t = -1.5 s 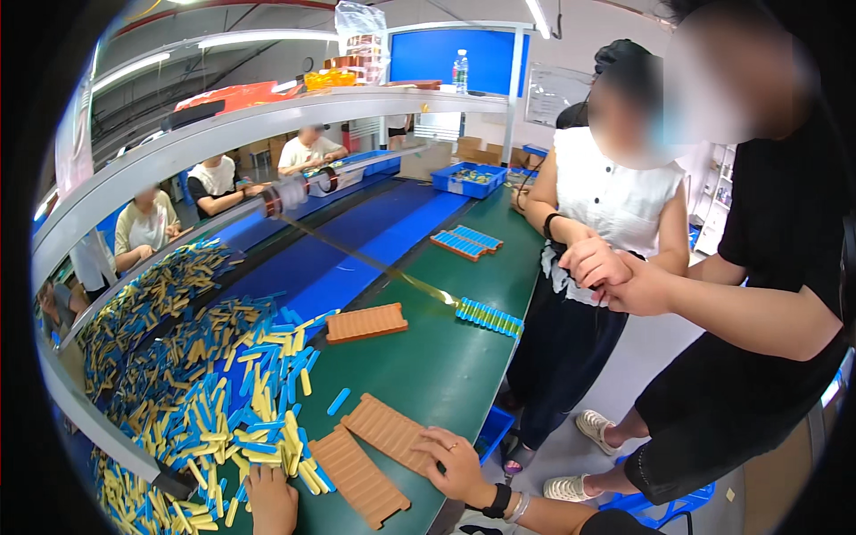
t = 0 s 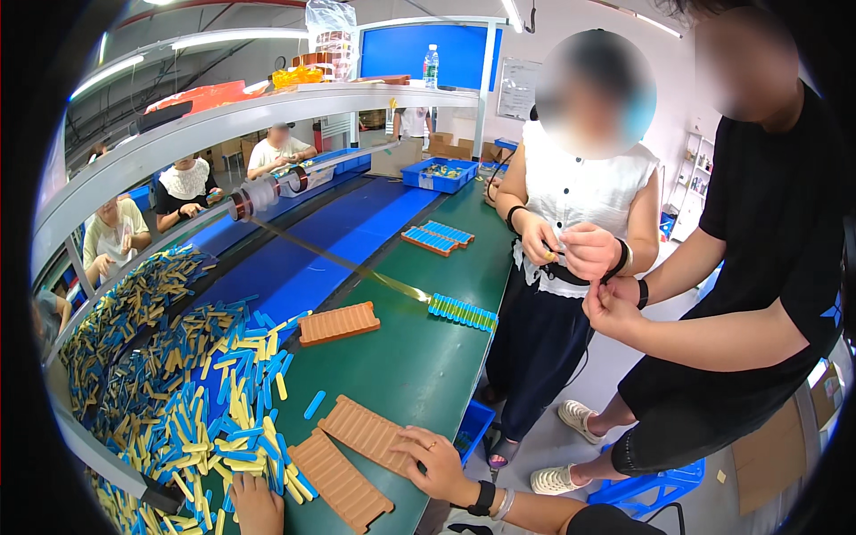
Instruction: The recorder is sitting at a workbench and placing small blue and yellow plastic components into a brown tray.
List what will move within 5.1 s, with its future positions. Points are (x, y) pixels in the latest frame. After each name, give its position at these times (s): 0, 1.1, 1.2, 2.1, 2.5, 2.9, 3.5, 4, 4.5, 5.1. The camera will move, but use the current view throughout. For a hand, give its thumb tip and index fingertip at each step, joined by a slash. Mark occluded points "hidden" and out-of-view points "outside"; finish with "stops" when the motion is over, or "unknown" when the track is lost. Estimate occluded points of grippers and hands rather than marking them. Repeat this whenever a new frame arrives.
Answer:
brown grooved tray: (340, 480) (340, 480) (340, 480) (316, 493) (294, 514) (300, 509) (321, 514) (321, 510) (330, 508) (336, 511)
brown grooved tray: (368, 433) (370, 442) (366, 447) (349, 456) (350, 455) (351, 452) (344, 451) (342, 451) (354, 450) (362, 461)
left hand: (274, 496)/(260, 476) (272, 484)/(253, 454) (289, 486)/(262, 454) outside/(321, 496) outside/(299, 515) outside/(312, 517) outside/(334, 520) outside/(328, 518) outside/(339, 514) outside/(354, 521)
right hand: (410, 460)/(393, 448) (396, 494)/(387, 469) (389, 499)/(381, 473) (378, 510)/(359, 481) (375, 508)/(362, 478) (375, 502)/(362, 475) (364, 503)/(355, 475) (359, 504)/(349, 475) (370, 500)/(362, 474) (394, 512)/(377, 488)

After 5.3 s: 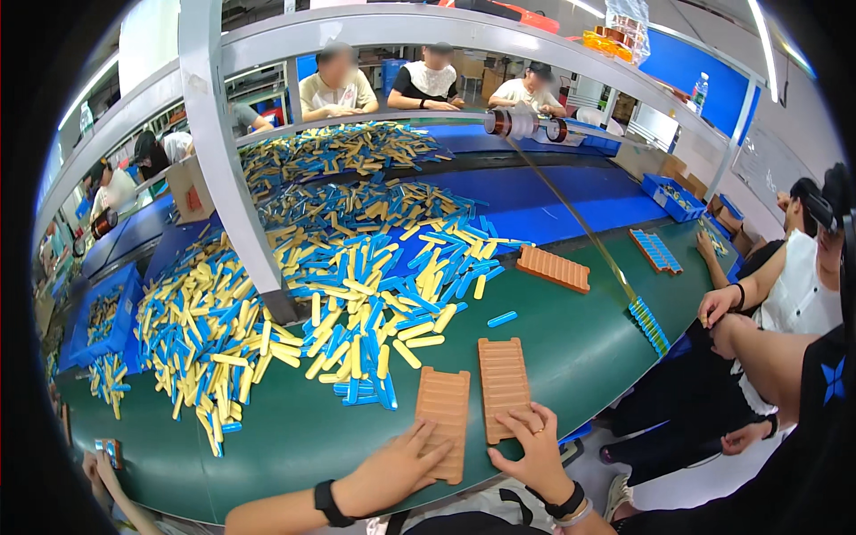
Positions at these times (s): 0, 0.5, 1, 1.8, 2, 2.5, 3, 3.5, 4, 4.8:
brown grooved tray: (440, 423) (433, 412) (421, 427) (395, 432) stops
brown grooved tray: (506, 389) (483, 413) (470, 424) (452, 430) stops
blue and yellow plastic piece: hidden hidden hidden hidden hidden (376, 349) (372, 357) (382, 383) (381, 383) (375, 384)
blue and yellow plastic piece: hidden hidden hidden hidden hidden (416, 343) (431, 358) (424, 385) (426, 384) (418, 369)
left hand: (437, 479)/(451, 440) (422, 472)/(424, 429) (422, 485)/(416, 444) (362, 355)/(358, 339) (352, 352)/(346, 334) (373, 352)/(365, 348) (365, 353)/(362, 349) (367, 399)/(374, 389) (375, 413)/(378, 391) (405, 481)/(404, 439)
right hand: (492, 452)/(501, 421) (476, 479)/(466, 452) (485, 462)/(479, 420) (411, 340)/(396, 322) (433, 323)/(420, 306) (426, 346)/(426, 337) (438, 368)/(435, 362) (442, 388)/(437, 385) (449, 400)/(432, 390) (470, 462)/(453, 437)

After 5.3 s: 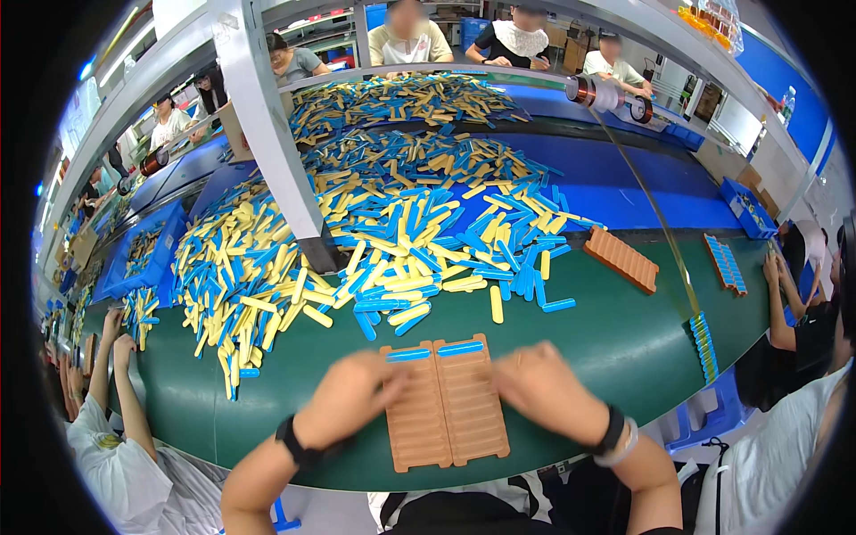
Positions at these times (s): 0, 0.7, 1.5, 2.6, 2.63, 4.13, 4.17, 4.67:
blue and yellow plastic piece: hidden (417, 311) (403, 309) (390, 341) (389, 341) (413, 358) stops
blue and yellow plastic piece: (496, 304) (503, 319) (518, 316) (469, 366) (469, 364) (468, 361) (469, 361) (459, 361)
left hand: (402, 383)/(401, 375) (405, 315)/(403, 305) (407, 313)/(404, 303) (393, 324)/(403, 310) (389, 326)/(399, 315) (403, 373)/(408, 363) (404, 372)/(411, 363) (422, 400)/(428, 368)
right hand: (500, 389)/(487, 372) (518, 322)/(515, 313) (522, 321)/(524, 314) (485, 366)/(476, 359) (485, 366)/(476, 358) (484, 377)/(477, 361) (485, 377)/(477, 361) (468, 389)/(467, 364)

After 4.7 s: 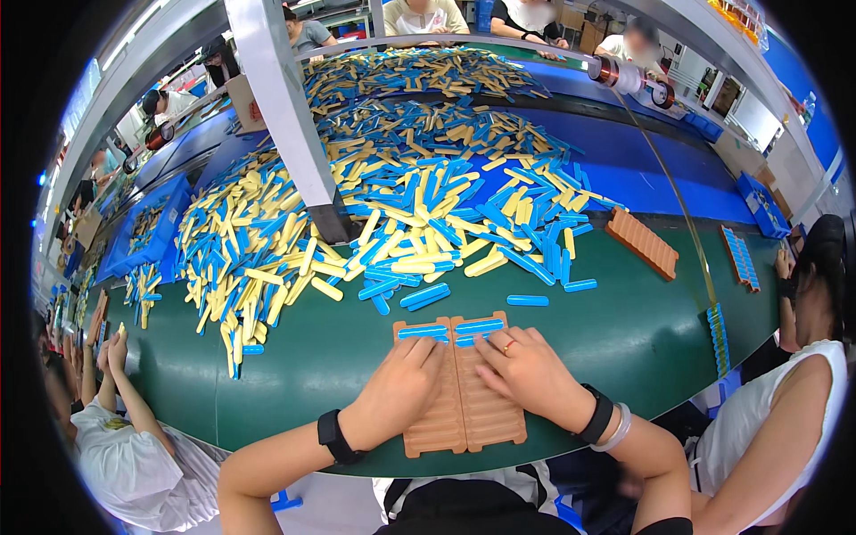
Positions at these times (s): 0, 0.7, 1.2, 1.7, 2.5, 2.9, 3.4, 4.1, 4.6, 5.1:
blue and yellow plastic piece: hidden (424, 294) (436, 290) (435, 298) (428, 358) stops
blue and yellow plastic piece: (527, 300) (527, 300) (524, 303) (523, 303) (482, 354) stops
blue and yellow plastic piece: hidden hidden hidden hidden hidden hidden (436, 307) (436, 342) (436, 370) (431, 366)
blue and yellow plastic piece: hidden hidden hidden hidden (487, 264) (487, 264) (485, 266) (518, 291) (495, 362) (490, 360)
left hand: (434, 380)/(442, 346) (452, 400)/(460, 350) (424, 308)/(428, 298) (423, 303)/(426, 293) (401, 388)/(419, 364) (421, 377)/(432, 358) (419, 311)/(423, 304) (420, 344)/(418, 337) (414, 388)/(423, 375) (412, 405)/(429, 373)
right hand: (483, 370)/(482, 343) (489, 380)/(481, 352) (540, 317)/(533, 305) (539, 315)/(534, 308) (500, 387)/(492, 355) (484, 379)/(475, 351) (495, 266)/(490, 260) (518, 296)/(518, 282) (517, 365)/(508, 355) (522, 382)/(500, 361)

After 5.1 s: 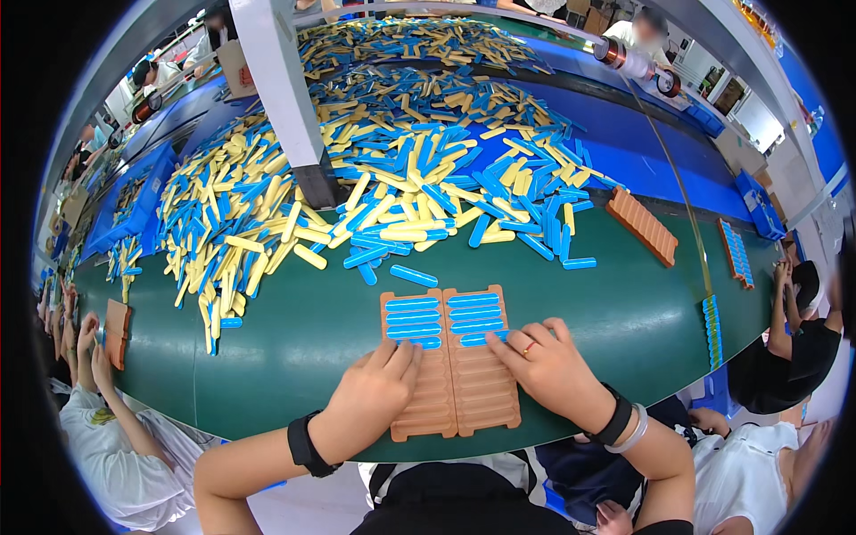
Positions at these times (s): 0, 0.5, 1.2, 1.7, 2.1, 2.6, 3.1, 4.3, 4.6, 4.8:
blue and yellow plastic piece: (413, 276) (413, 276) (421, 282) (415, 324) (410, 361) stops
blue and yellow plastic piece: (479, 230) (479, 230) (478, 236) (483, 298) (486, 355) stops
left hand: (397, 385)/(416, 351) (405, 387)/(415, 356) (402, 286)/(411, 276) (413, 372)/(419, 357) (396, 398)/(417, 374) (386, 389)/(414, 368) (412, 409)/(429, 374) (381, 309)/(390, 292) (421, 273)/(429, 260) (464, 267)/(470, 254)
right hand: (515, 363)/(491, 340) (496, 372)/(480, 345) (491, 242)/(478, 235) (513, 330)/(495, 312) (504, 381)/(487, 360) (492, 384)/(485, 361) (473, 387)/(473, 367) (568, 299)/(559, 293) (579, 270)/(575, 266) (575, 282)/(574, 280)

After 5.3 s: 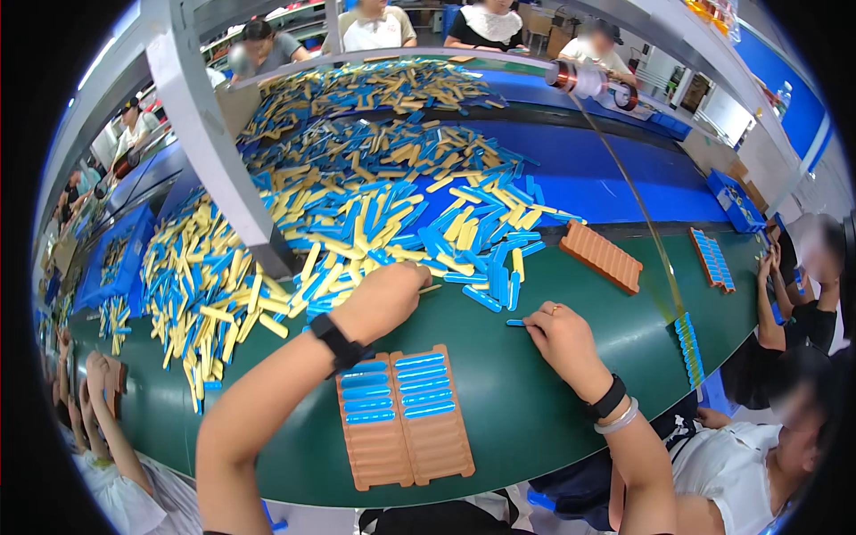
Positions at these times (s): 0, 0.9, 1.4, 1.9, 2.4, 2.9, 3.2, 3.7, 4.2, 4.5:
blue and yellow plastic piece: (427, 288) (377, 426) stops
blue and yellow plastic piece: (519, 322) (445, 419) (439, 419) stops
blue and yellow plastic piece: hidden hidden hidden hidden hidden (365, 301) (362, 302) (378, 348) (385, 438) (384, 435)
blue and yellow plastic piece: hidden (481, 297) (481, 297) (490, 293) (484, 318) (482, 342) (481, 342) (484, 354) (447, 430) (437, 430)
left hand: (417, 297)/(426, 287) (371, 467)/(382, 429) (393, 476)/(391, 431) (342, 346)/(344, 334) (362, 307)/(366, 296) (353, 307)/(354, 299) (352, 302)/(352, 298) (361, 353)/(365, 347) (371, 469)/(386, 438) (410, 493)/(393, 439)
right hand: (531, 330)/(532, 328) (464, 446)/(448, 421) (435, 457)/(426, 425) (499, 303)/(499, 292) (496, 324)/(500, 321) (494, 349)/(499, 345) (494, 349)/(498, 346) (497, 368)/(494, 363) (477, 454)/(454, 431) (465, 458)/(435, 433)

